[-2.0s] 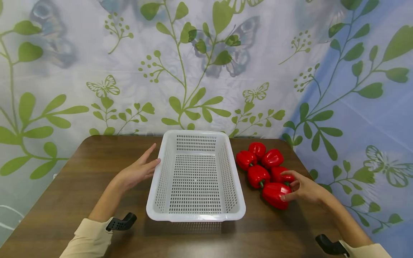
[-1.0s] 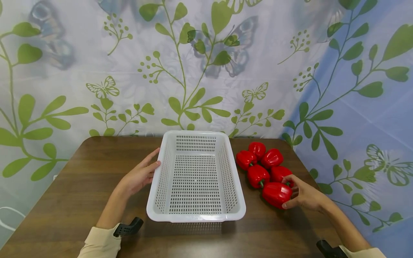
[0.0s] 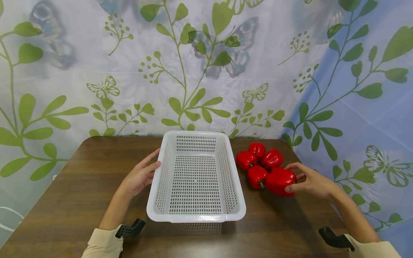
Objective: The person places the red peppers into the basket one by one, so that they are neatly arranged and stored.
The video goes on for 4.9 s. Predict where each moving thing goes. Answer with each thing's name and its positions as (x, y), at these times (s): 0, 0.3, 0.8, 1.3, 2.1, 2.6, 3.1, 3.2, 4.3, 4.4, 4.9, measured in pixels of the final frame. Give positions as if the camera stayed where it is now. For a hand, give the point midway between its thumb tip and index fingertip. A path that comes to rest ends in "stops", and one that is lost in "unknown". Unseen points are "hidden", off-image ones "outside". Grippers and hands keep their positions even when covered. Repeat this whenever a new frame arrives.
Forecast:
red bell pepper: (280, 182) (280, 177) (271, 163) (261, 150) (229, 139) (211, 138) (197, 139) (195, 139) (187, 144) (186, 145) (185, 149)
right hand: (290, 179) (288, 172) (279, 158) (268, 147) (238, 134) (217, 132) (200, 133) (198, 133) (188, 139) (187, 140) (185, 144)

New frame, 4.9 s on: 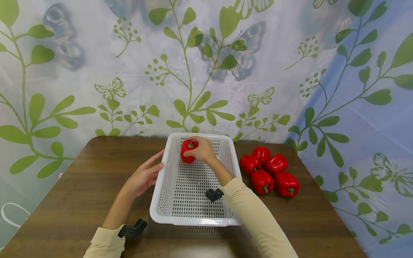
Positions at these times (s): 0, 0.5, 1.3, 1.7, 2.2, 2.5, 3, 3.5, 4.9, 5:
right hand: (189, 146) (188, 150) (187, 150) (187, 150) (187, 150) (189, 148) (197, 143) (218, 139) (279, 161) (281, 161)

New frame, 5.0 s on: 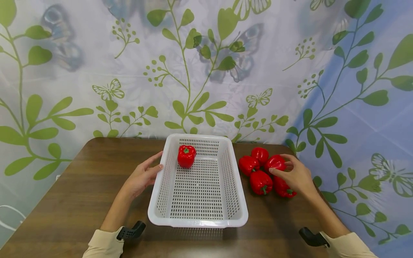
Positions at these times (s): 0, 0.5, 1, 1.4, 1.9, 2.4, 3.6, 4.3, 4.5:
red bell pepper: (284, 186) (284, 186) (284, 186) (285, 184) (285, 184) (285, 184) (290, 172) (269, 154) (259, 149)
right hand: (279, 162) (288, 171) (291, 181) (292, 183) (293, 184) (293, 184) (294, 166) (274, 147) (265, 142)

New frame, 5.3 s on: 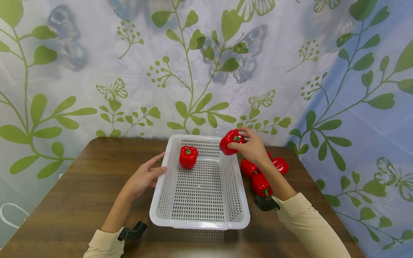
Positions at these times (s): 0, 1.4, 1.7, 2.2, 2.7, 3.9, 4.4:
red bell pepper: (232, 143) (213, 148) (212, 152) (211, 156) stops
right hand: (237, 137) (216, 142) (215, 146) (213, 150) (212, 153) (216, 151) (228, 145)

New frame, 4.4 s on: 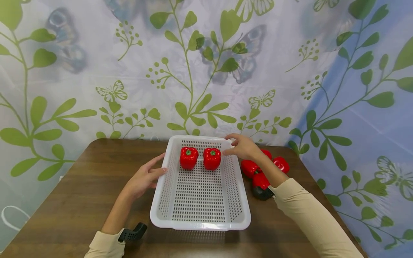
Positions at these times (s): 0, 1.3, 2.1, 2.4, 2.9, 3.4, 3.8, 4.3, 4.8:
right hand: (228, 145) (267, 170) (268, 184) (267, 185) (265, 186) (266, 187) (267, 187) (268, 186) (267, 182)

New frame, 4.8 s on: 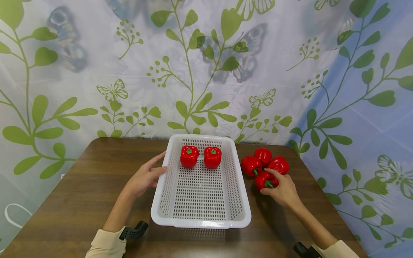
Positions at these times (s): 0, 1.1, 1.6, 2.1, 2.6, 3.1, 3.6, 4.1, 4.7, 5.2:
red bell pepper: (266, 181) (269, 165) (261, 154) (247, 148) (228, 146) (207, 152) (194, 160) (188, 167) (185, 173) (184, 175)
right hand: (267, 181) (272, 160) (264, 148) (251, 143) (232, 142) (210, 147) (196, 154) (190, 161) (185, 168) (185, 172)

